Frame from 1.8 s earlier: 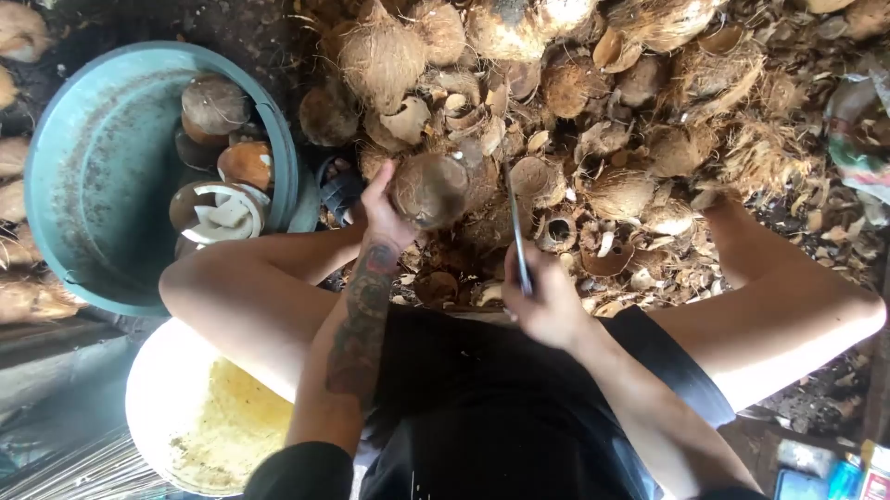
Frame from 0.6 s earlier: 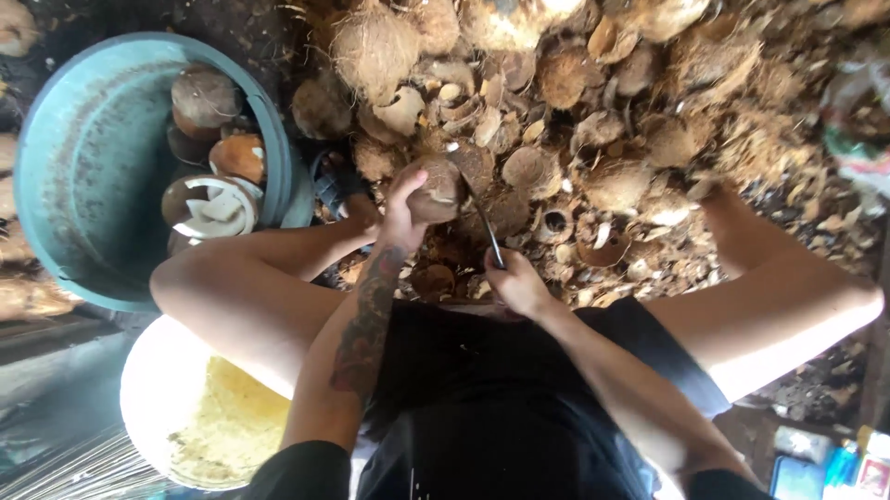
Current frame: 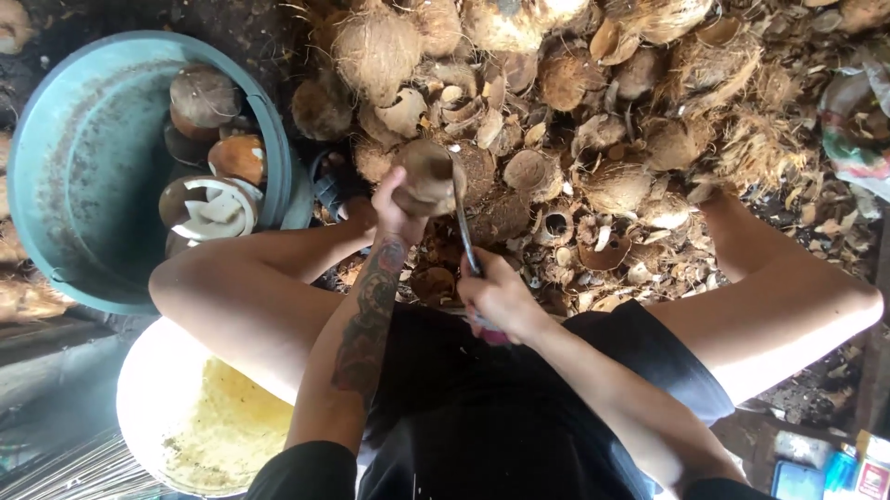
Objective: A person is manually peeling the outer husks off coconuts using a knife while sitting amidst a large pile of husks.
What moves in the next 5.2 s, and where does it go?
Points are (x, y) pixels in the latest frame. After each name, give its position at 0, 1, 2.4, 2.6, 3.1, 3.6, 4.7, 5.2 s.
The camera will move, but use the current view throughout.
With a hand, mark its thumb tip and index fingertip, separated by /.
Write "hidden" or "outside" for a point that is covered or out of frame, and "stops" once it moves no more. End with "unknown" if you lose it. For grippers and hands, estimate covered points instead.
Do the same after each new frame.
round brown dehusked coconut: (427, 178) (429, 199) (434, 183) (424, 175) (428, 180) (424, 187) (433, 206) (426, 194)
large curved knife: (464, 233) (589, 354) (479, 229) (503, 220) (502, 243) (479, 242) (464, 266) (476, 241)
left hand: (404, 157)/(416, 139) (410, 164)/(415, 181) (409, 148)/(423, 160) (385, 140)/(417, 141) (398, 140)/(426, 145) (396, 159)/(421, 163) (419, 167)/(427, 185) (411, 162)/(433, 161)
right hand: (466, 293)/(463, 292) (503, 313)/(502, 302) (479, 277)/(482, 279) (487, 266)/(489, 277) (490, 280)/(489, 285) (484, 281)/(482, 276) (500, 288)/(493, 280) (488, 281)/(486, 263)

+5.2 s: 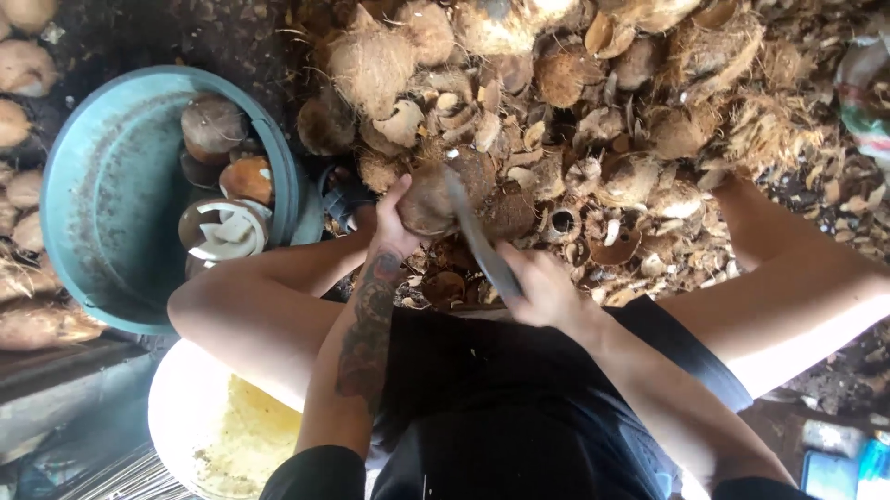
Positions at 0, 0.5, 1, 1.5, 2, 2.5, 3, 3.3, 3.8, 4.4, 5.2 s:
large curved knife: (481, 244) (600, 297) (526, 236) (523, 229) (481, 240) (640, 373) (477, 232) (498, 223) (495, 256) (474, 240) (507, 214)
left hand: (412, 172)/(434, 168) (404, 175)/(425, 182) (413, 162)/(425, 173) (422, 166)/(437, 166) (432, 183)/(443, 184) (421, 172)/(430, 179) (427, 160)/(442, 154) (395, 169)/(420, 159) (408, 175)/(431, 181) (419, 171)/(437, 184) (401, 163)/(434, 157)
right hand: (496, 284)/(493, 266) (505, 304)/(515, 309) (511, 276)/(505, 270) (510, 272)/(508, 265) (493, 296)/(489, 288) (515, 315)/(522, 328) (491, 288)/(488, 267) (480, 270)/(492, 262) (488, 285)/(483, 265) (487, 279)/(488, 269) (483, 262)/(496, 253)

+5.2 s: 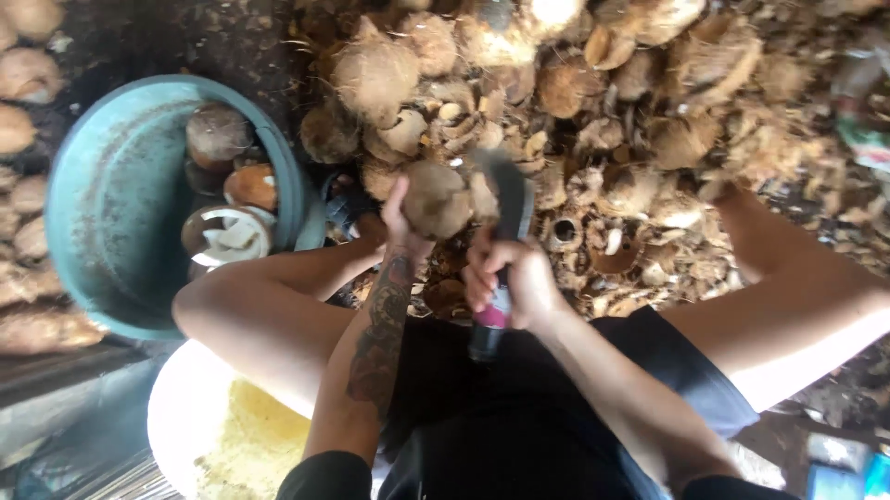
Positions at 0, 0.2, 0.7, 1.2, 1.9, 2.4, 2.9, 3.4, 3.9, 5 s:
large curved knife: (509, 222) (630, 274) (508, 263) (565, 266) (540, 289) (469, 220) (503, 286) (550, 252) (523, 220) (512, 262)
left hand: (404, 171)/(436, 166) (403, 175)/(423, 173) (416, 175)/(422, 169) (408, 173)/(421, 188) (409, 169)/(431, 184) (425, 161)/(442, 167) (406, 158)/(417, 183) (412, 175)/(436, 183) (393, 170)/(426, 170) (430, 179)/(439, 168)
right hand: (485, 269)/(497, 260) (519, 304)/(533, 310) (491, 280)/(504, 263) (536, 371)/(542, 284) (493, 296)/(479, 271) (477, 250)/(478, 286) (532, 387)/(497, 275) (538, 243)/(524, 304) (518, 223)/(520, 289) (484, 228)/(493, 263)

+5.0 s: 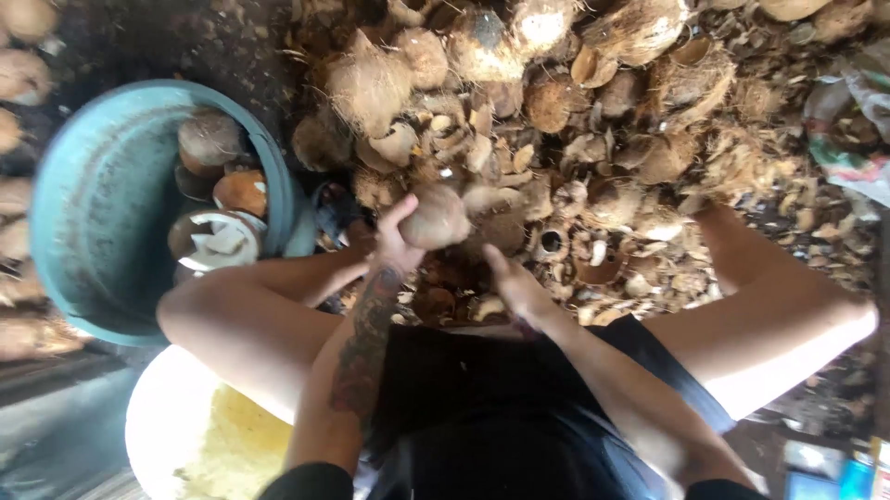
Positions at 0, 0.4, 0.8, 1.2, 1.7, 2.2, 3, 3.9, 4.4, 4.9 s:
round brown dehusked coconut: (434, 217) (433, 234) (434, 225) (426, 206) (435, 216) (441, 222) (448, 221) (450, 216) (447, 225) (461, 226)
large curved knife: (501, 271) (509, 218) (460, 237) (509, 226) (485, 239) (474, 235) (471, 246) (481, 244) (470, 228) (504, 210)
left hand: (422, 188)/(430, 178) (423, 196)/(414, 214) (419, 194)/(423, 199) (385, 172)/(419, 171) (409, 178)/(431, 178) (430, 191)/(441, 196) (435, 195)/(442, 194) (434, 188)/(449, 190) (433, 195)/(448, 195) (424, 192)/(469, 192)
right hand: (473, 237)/(482, 272) (511, 259)/(495, 273) (462, 261)/(473, 284) (527, 212)/(501, 252) (499, 287)/(491, 287) (471, 261)/(488, 268) (470, 282)/(486, 261) (482, 280)/(489, 262) (471, 264)/(482, 265) (510, 223)/(492, 228)

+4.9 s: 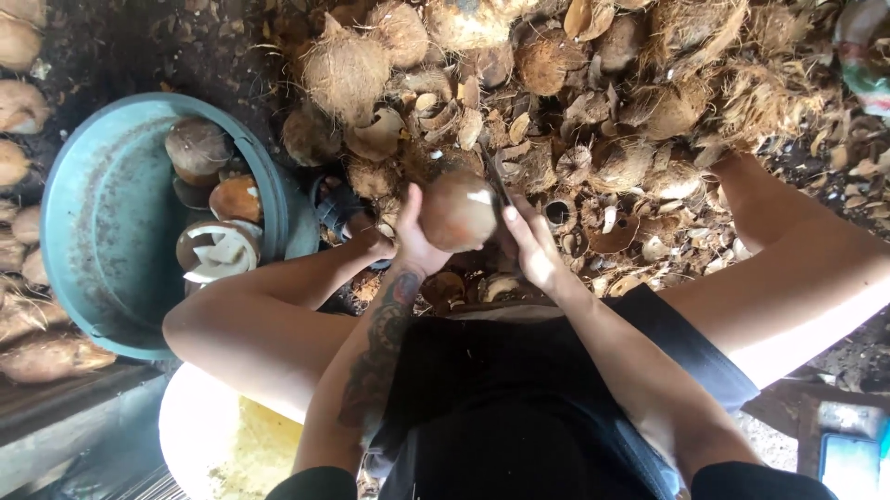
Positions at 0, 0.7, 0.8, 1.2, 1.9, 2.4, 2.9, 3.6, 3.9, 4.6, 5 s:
round brown dehusked coconut: (458, 211) (460, 207) (460, 207) (463, 206) (452, 207) (447, 201) (449, 204) (452, 216) (439, 208) (453, 207) (450, 208)
large curved knife: (499, 190) (469, 241) (468, 233) (553, 176) (467, 209) (472, 225) (474, 200) (491, 212) (467, 230) (468, 228) (518, 184)
left hand: (413, 179)/(462, 173) (442, 184)/(476, 194) (437, 182)/(468, 191) (430, 171)/(475, 181) (430, 178)/(450, 178) (426, 171)/(446, 177) (429, 166)/(431, 180) (418, 188)/(451, 191) (400, 190)/(440, 187) (426, 185)/(450, 189) (419, 187)/(440, 173)
right hand: (506, 204)/(489, 210) (471, 280)/(475, 212) (469, 269)/(473, 205) (502, 201)/(514, 161) (470, 243)/(475, 190) (478, 259)/(475, 205) (463, 246)/(465, 193) (493, 233)/(489, 191) (469, 265)/(468, 211) (471, 266)/(468, 212) (511, 201)/(514, 171)

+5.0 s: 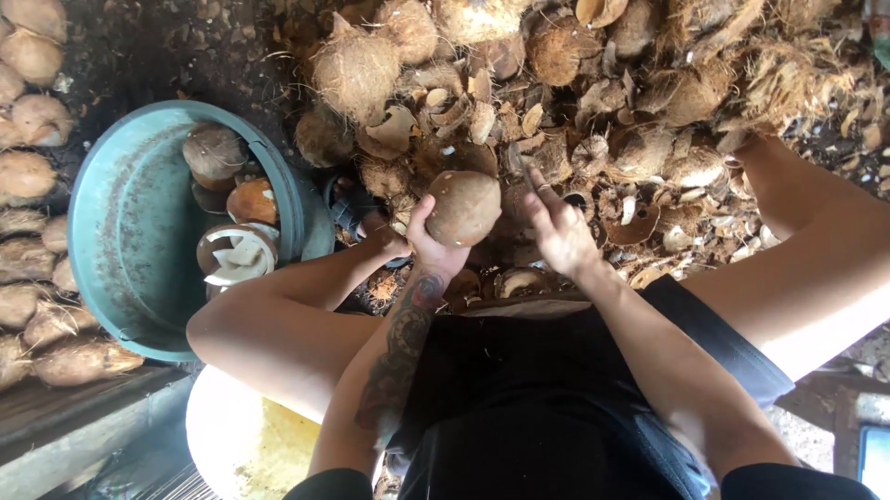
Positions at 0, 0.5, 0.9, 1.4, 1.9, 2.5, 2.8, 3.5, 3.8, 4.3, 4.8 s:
round brown dehusked coconut: (462, 207) (453, 210) (475, 214) (465, 218) (464, 215) (470, 218) (471, 222) (468, 220) (470, 213) (473, 220) (471, 222)
large curved knife: (530, 181) (478, 211) (511, 192) (542, 184) (484, 225) (479, 231) (530, 185) (496, 189) (535, 191) (531, 178) (492, 206)
left hand: (429, 187)/(450, 172) (429, 189)/(456, 180) (448, 185)/(472, 188) (410, 190)/(457, 167) (440, 182)/(467, 190) (449, 198)/(465, 198) (458, 188)/(474, 184) (449, 182)/(469, 182) (447, 186)/(463, 175) (457, 194)/(472, 179) (455, 197)/(467, 181)
right hand: (524, 198)/(526, 168) (482, 241)/(481, 192) (512, 228)/(507, 174) (493, 242)/(487, 189) (491, 256)/(483, 205) (484, 265)/(477, 217) (507, 211)/(512, 175) (493, 220)/(479, 181) (532, 210)/(529, 176) (521, 183)/(520, 163) (520, 227)/(509, 253)

